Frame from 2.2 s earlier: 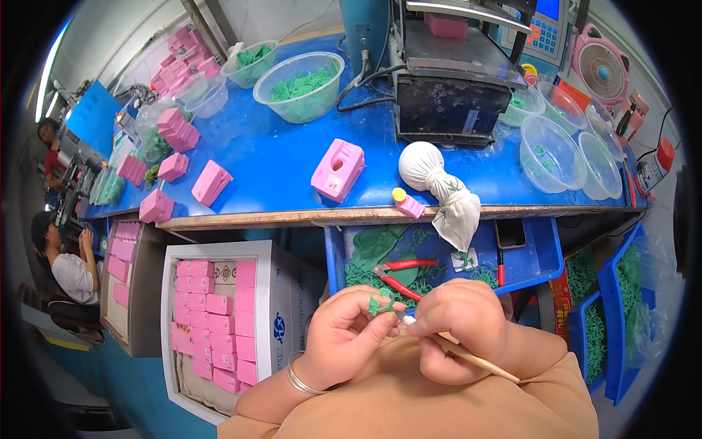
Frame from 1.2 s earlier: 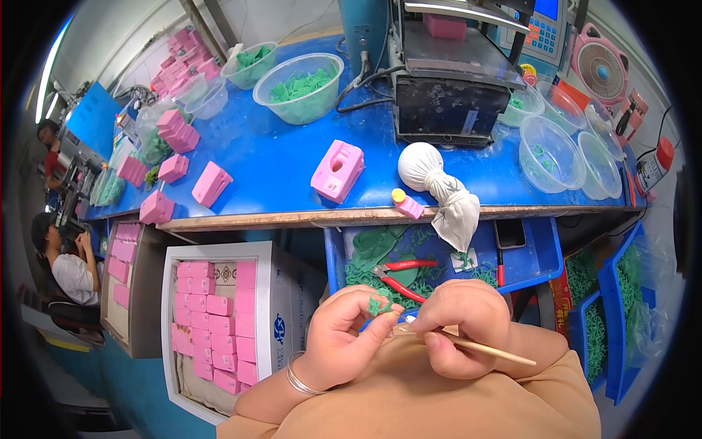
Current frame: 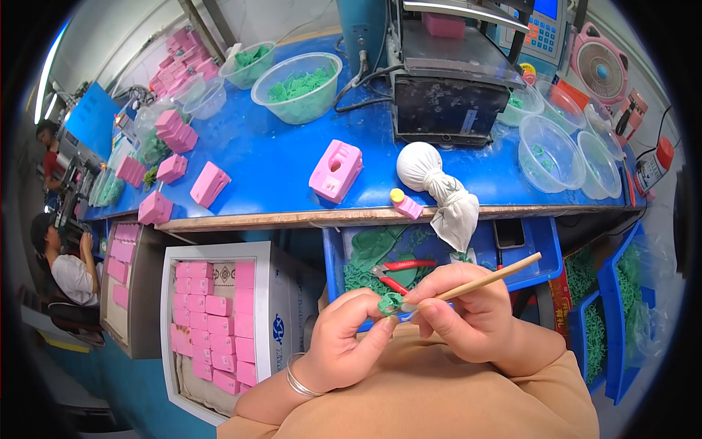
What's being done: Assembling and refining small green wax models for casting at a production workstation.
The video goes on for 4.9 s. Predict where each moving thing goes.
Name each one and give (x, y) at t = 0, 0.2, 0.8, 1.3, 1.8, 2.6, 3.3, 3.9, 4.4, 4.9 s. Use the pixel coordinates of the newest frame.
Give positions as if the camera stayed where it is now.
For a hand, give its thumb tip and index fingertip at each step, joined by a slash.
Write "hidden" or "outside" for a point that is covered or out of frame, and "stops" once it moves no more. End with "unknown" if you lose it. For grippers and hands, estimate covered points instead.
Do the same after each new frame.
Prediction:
green wax ring: (389, 303) (390, 303) (382, 309) (373, 304) (374, 298) (376, 297) stops
wooden-handled carving knife: (472, 285) (471, 290) (475, 322) (464, 354) (451, 355) (465, 333) (457, 344) (458, 351) (460, 345) (465, 326)
right hand: (419, 309)/(411, 299) (420, 312)/(411, 302) (421, 327)/(415, 314) (417, 341)/(409, 327) (409, 346)/(400, 330) (416, 334)/(420, 320) (406, 337)/(405, 325) (413, 338)/(410, 326) (413, 334)/(410, 322) (416, 322)/(412, 312)

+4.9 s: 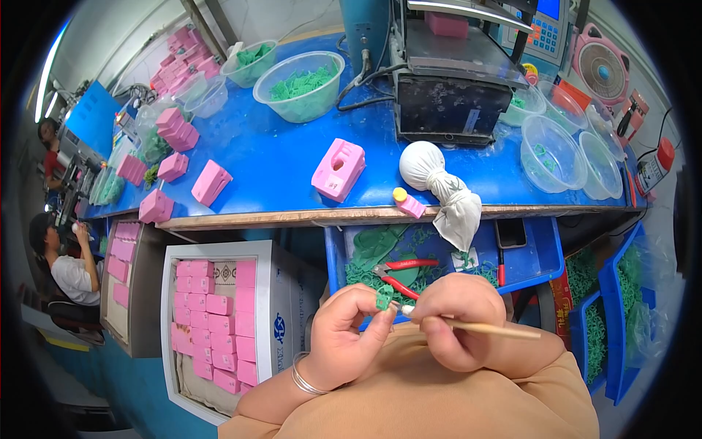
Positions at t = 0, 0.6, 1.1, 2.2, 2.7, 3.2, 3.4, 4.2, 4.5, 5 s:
green wax ring: (384, 297) (383, 295) (386, 297) (374, 297) (368, 323) (389, 281) (396, 279) hidden hidden hidden
wooden-handled carving knife: (469, 326) (429, 301) (427, 308) (425, 307) (419, 292) (498, 177) (515, 175) stops
pink rubber mold: (338, 170) (338, 170) (338, 170) (338, 170) (338, 170) (338, 170) (338, 170) (339, 171) (360, 196) (311, 260)
left hand: (389, 315)/(385, 310) (391, 317)/(378, 316) (385, 318)/(379, 303) (374, 310)/(365, 300) (376, 312)/(375, 310) (393, 303)/(367, 281) (397, 303)/(365, 286) (352, 190)/(322, 162) (381, 215)/(360, 167) (286, 232)/(321, 226)
right hand: (420, 322)/(416, 312) (399, 309)/(392, 301) (392, 314)/(394, 305) (393, 310)/(394, 299) (395, 291)/(397, 287) (483, 198)/(492, 162) (475, 236)/(489, 204) (528, 95)/(529, 89) (392, 238)/(387, 202) (430, 198)/(444, 150)

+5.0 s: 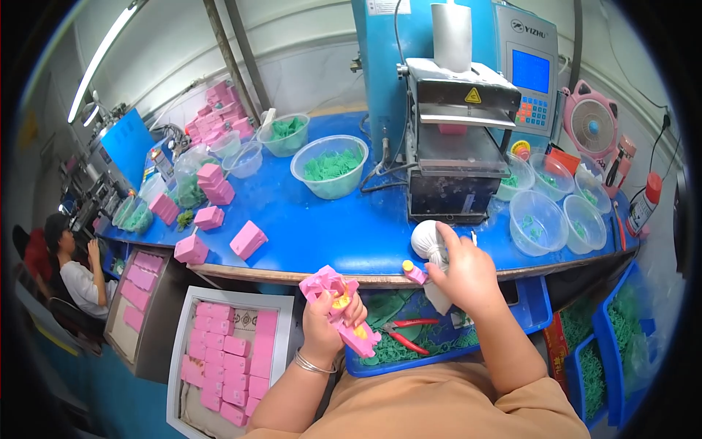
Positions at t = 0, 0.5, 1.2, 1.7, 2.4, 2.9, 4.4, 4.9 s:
pink rubber mold: (338, 309) (356, 314) (376, 319) (386, 323) (403, 358) (407, 338) (392, 344) (379, 326)
white cloth powder pouch: (433, 249) (396, 285) (451, 234) (457, 236) stops
small pink mold insert with yellow tip: (414, 272) (414, 272) (412, 271) (397, 314) hidden hidden hidden hidden
left hand: (319, 287)/(346, 286) (340, 276)/(370, 281) (386, 329)/(384, 311) (366, 326)/(374, 301) (404, 357)/(404, 339) (397, 337)/(395, 330) (391, 338)/(392, 320) (378, 322)/(380, 301)
right hand: (432, 266)/(445, 227) (412, 312)/(401, 280) (423, 271)/(431, 257) (413, 315)/(417, 308) (395, 315)/(410, 319) (394, 325)/(403, 312) (390, 353)/(387, 343) (403, 338)/(397, 322)

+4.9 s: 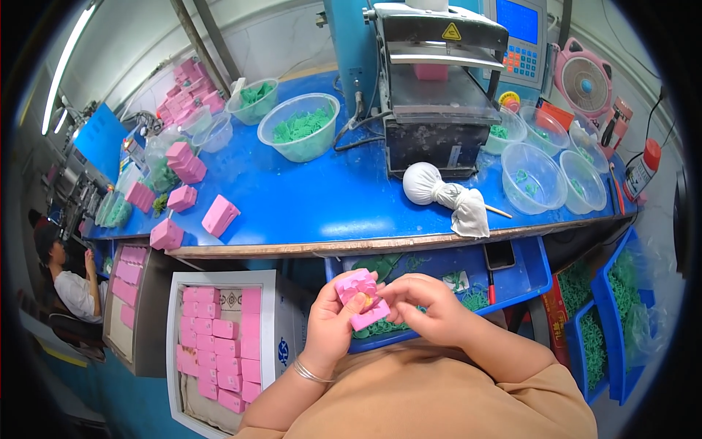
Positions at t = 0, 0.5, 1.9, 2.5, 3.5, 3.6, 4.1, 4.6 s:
pink rubber mold: (363, 299) (376, 315) (383, 318) (374, 302) (335, 239) (321, 232) (379, 215) (384, 266)
clear plastic plate: (440, 97) (440, 97) (440, 97) (440, 97) (442, 115) (447, 141) (402, 280) (391, 281)
pink rubber mold: (431, 71) (431, 71) (431, 71) (431, 71) (439, 77) (443, 87) (389, 141) (334, 200)
left hand: (362, 294)/(362, 270) (373, 314)/(365, 297) (378, 319)/(375, 292) (377, 319)/(373, 281) (340, 271)/(328, 210) (335, 266)/(316, 208) (394, 252)/(369, 181) (388, 303)/(379, 269)
right hand: (391, 310)/(383, 293) (388, 305)/(382, 291) (386, 301)/(386, 292) (385, 312)/(393, 296) (482, 125)/(454, 145) (491, 176)/(455, 181) (439, 298)/(404, 267) (411, 328)/(387, 293)

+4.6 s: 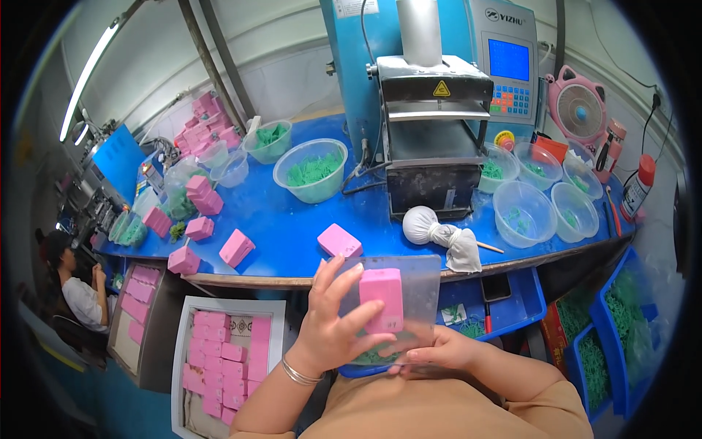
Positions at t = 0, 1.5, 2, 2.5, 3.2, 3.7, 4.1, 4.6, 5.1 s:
pink rubber mold: (382, 300) (432, 125) hidden hidden hidden hidden hidden hidden hidden
clear plastic plate: (389, 313) (432, 158) (427, 156) (426, 157) (436, 148) stops
pink rubber mold: (339, 243) (342, 253) (343, 253) (347, 252) (210, 319) (232, 324) (239, 322) stops
pink rubber mold: (234, 352) (234, 352) (234, 352) (234, 352) (234, 352) (234, 352) (238, 345) (314, 327) (367, 346)
left hand: (386, 331)/(377, 301) (351, 269)/(332, 231) (347, 268)/(326, 229) (349, 268)/(324, 226) (228, 320)/(187, 308) (253, 326)/(238, 326) (251, 365)/(233, 349) (315, 340)/(305, 311) (393, 378)/(383, 332)
right hand: (407, 355)/(386, 325) (468, 163)/(449, 163) (459, 157)/(441, 176) (450, 149)/(454, 185) (471, 140)/(475, 175) (479, 142)/(483, 176) (456, 190)/(460, 219) (353, 363)/(353, 336) (378, 345)/(374, 347)

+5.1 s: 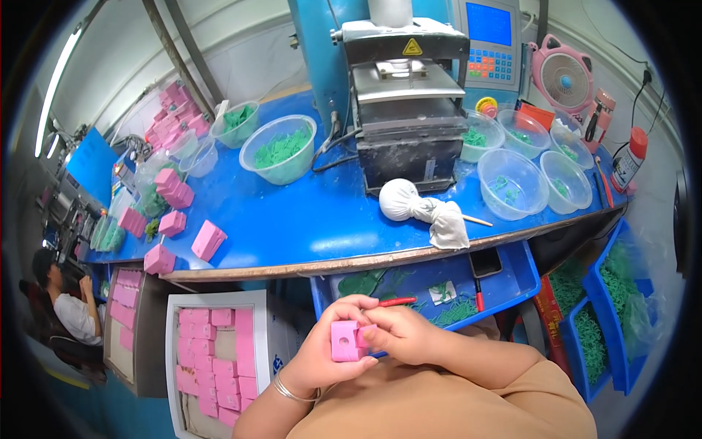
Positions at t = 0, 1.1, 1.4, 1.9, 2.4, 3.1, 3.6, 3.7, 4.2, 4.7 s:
pink rubber mold: (347, 340) (360, 327) (354, 328) (312, 323) (336, 335) (342, 326) (345, 314) (342, 314) (343, 334) (340, 333)
small pink mold insert with yellow tip: (365, 335) (394, 237) stops
green wax ring: hidden hidden (370, 321) (315, 305) (344, 334) (345, 319) (344, 325) stops
left hand: (381, 369)/(366, 320) (380, 340)/(363, 299) (351, 355)/(333, 296) (270, 296)/(329, 297) (296, 297)/(340, 292) (302, 292)/(351, 299) (370, 319)/(358, 303) (365, 316)/(359, 301) (325, 309)/(351, 299) (314, 312)/(346, 299)
right hand: (362, 334)/(359, 335) (356, 323)/(355, 316) (379, 296)/(368, 308) (353, 357)/(379, 347) (348, 347)/(356, 323) (366, 311)/(369, 302) (350, 343)/(356, 339) (346, 342)/(349, 340) (356, 333)/(349, 327) (361, 328)/(357, 314)

